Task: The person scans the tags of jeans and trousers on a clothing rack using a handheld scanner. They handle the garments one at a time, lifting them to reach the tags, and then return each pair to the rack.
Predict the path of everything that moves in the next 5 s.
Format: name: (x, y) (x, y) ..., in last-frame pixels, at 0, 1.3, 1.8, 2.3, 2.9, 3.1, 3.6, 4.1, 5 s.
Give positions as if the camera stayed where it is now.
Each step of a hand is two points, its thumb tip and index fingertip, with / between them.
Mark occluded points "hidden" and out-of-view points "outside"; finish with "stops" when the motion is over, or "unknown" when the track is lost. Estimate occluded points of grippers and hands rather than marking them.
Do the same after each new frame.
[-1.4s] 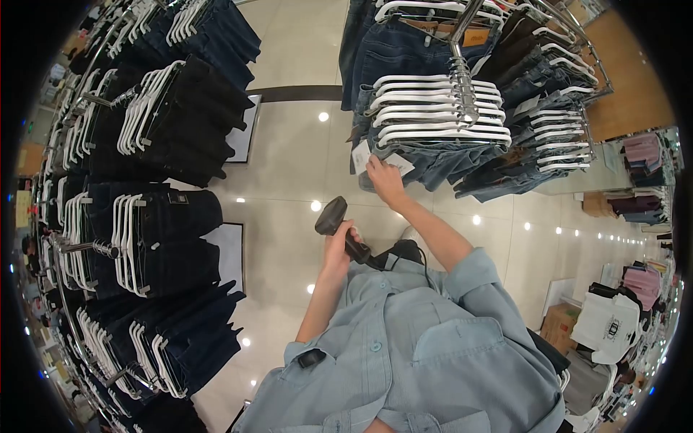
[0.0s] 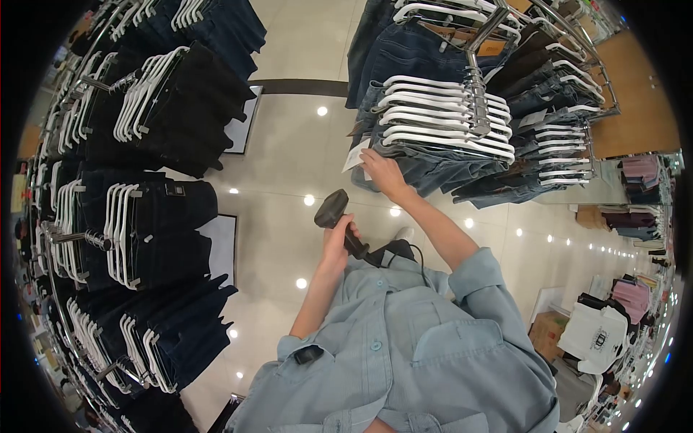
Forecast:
black handheld barcode scanner: (335, 213) (365, 212) (373, 214) (400, 212) (474, 209) (490, 210) (522, 221) (525, 210) (546, 161)
left hand: (352, 214)/(349, 219) (379, 208)/(374, 217) (387, 210)/(382, 219) (414, 215)/(409, 220) (483, 219)/(476, 223) (498, 218)/(491, 224) (527, 228)/(523, 230) (530, 217)/(525, 222) (554, 173)/(551, 173)
right hand: (366, 165)/(366, 158) (378, 255)/(385, 244) (390, 258)/(395, 248) (404, 257)/(408, 248) (447, 249)/(449, 245) (463, 248)/(463, 245) (501, 257)/(496, 250) (550, 232)/(544, 230) (598, 161)/(601, 165)

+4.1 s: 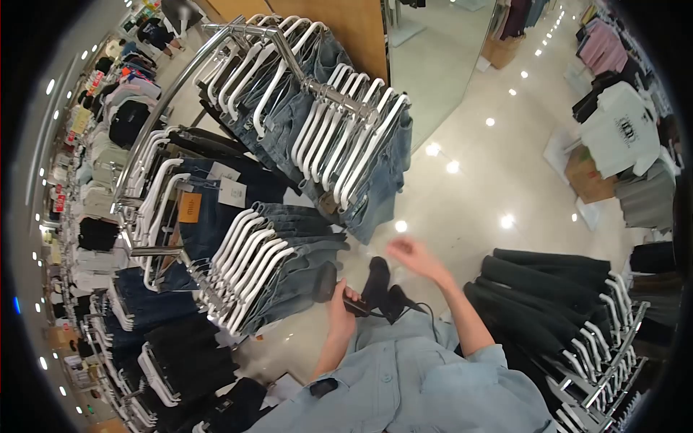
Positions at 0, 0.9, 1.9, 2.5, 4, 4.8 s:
black handheld barcode scanner: (328, 286) (296, 220) (281, 201) (275, 202) (339, 229) (365, 260)
left hand: (343, 280)/(344, 288) (312, 218)/(312, 221) (292, 199)/(296, 205) (289, 198)/(296, 207) (352, 217)/(354, 222) (378, 244)/(378, 249)
right hand: (389, 250)/(390, 246) (334, 113)/(351, 99) (310, 97)/(318, 76) (309, 101)/(311, 82) (375, 143)/(363, 132) (367, 155)/(364, 144)

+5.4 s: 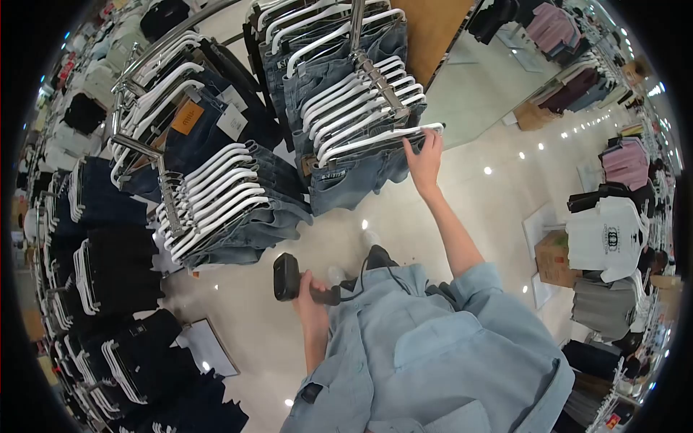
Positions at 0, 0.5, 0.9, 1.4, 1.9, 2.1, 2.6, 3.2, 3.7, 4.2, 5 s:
black handheld barcode scanner: (290, 279) (265, 308) (265, 311) (301, 293) (316, 292) (307, 291) (330, 296) (351, 308) (352, 312) (336, 297) (282, 287)
blue denim shorts on white hanger: (366, 168) (360, 177) (393, 204) (495, 252) (505, 250) (493, 240) (452, 229) (443, 240) (439, 241) (428, 226) (414, 221)
left hand: (308, 272)/(306, 275) (280, 302)/(280, 304) (283, 307)/(283, 308) (321, 295)/(320, 295) (338, 297)/(336, 297) (330, 295)/(330, 295) (349, 307)/(345, 309) (361, 319)/(358, 312) (361, 325)/(359, 310) (353, 315)/(350, 309) (302, 286)/(301, 290)
right hand: (404, 141)/(420, 128) (375, 127)/(372, 131) (437, 170)/(435, 171) (558, 239)/(555, 246) (578, 211)/(572, 221) (567, 188)/(563, 199) (533, 155)/(531, 171) (518, 163)/(519, 177) (510, 169)/(509, 183) (482, 159)/(472, 176) (491, 147)/(464, 145)

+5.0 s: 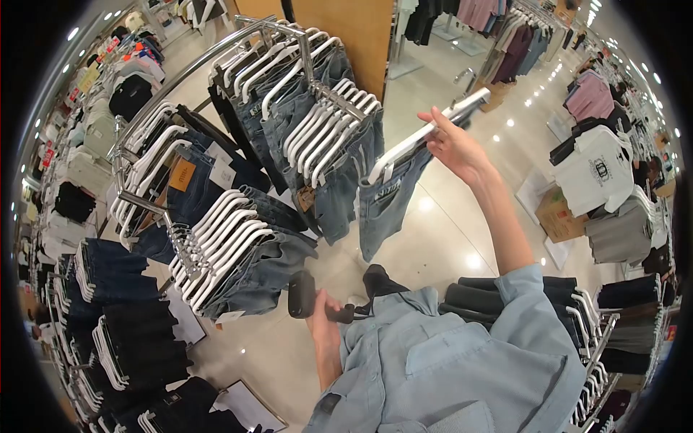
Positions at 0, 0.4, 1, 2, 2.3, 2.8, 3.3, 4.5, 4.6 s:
black handheld barcode scanner: (304, 297) (299, 287) (295, 253) (289, 237) (298, 224) (311, 221) (315, 220) stops
blue denim shorts on white hanger: (398, 189) (390, 181) (359, 175) (348, 157) stops
left hand: (322, 291)/(323, 296) (318, 280)/(316, 284) (313, 245)/(314, 248) (305, 226)/(305, 229) (314, 213)/(314, 216) (326, 211)/(327, 214) (331, 210)/(331, 213) stops
right hand: (437, 110)/(418, 119) (396, 144)/(391, 150) (365, 148)/(362, 151) (353, 136)/(351, 148) (372, 122)/(373, 129) (345, 96)/(355, 104) (336, 104)/(345, 99) (325, 100)/(319, 80) (325, 101)/(320, 81)

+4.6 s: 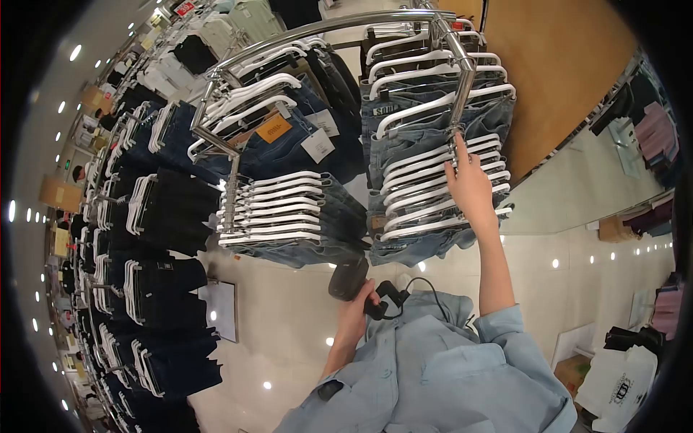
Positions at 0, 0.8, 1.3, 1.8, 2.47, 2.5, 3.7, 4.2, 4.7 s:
black handheld barcode scanner: (349, 279) (345, 270) (346, 273) (340, 277) (336, 286) (336, 287) (338, 291) (344, 287) (341, 285)
left hand: (370, 283)/(369, 285) (366, 272)/(364, 273) (366, 275)/(364, 275) (360, 280)/(359, 280) (356, 288)/(357, 289) stops
right hand: (449, 165)/(460, 136) (475, 216)/(476, 214) (471, 218)/(472, 218) (486, 207)/(494, 197) (475, 195)/(482, 178) (475, 196)/(482, 179) (486, 210)/(479, 183) stops

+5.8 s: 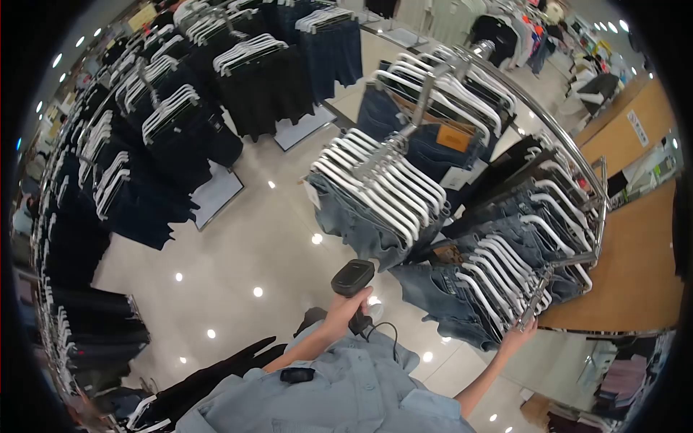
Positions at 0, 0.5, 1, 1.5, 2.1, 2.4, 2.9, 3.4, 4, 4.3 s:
black handheld barcode scanner: (354, 280) (265, 263) (243, 262) (236, 248) (271, 210) (286, 200) (286, 190) (272, 185) (235, 172) (230, 168)
left hand: (370, 290)/(369, 292) (279, 268)/(280, 273) (254, 267)/(255, 270) (246, 250)/(248, 254) (282, 212)/(279, 219) (298, 203)/(294, 209) (298, 193)/(295, 199) (282, 188)/(278, 193) (240, 178)/(239, 182) (234, 175)/(231, 179)
right hand: (520, 321)/(535, 315) (508, 327)/(519, 327) (436, 294)/(447, 291) (380, 210)/(389, 206) (395, 186)/(402, 184) (394, 185)/(401, 181) (396, 184)/(401, 178) (381, 184)/(389, 179) (302, 192)/(315, 194) (303, 196)/(309, 203)

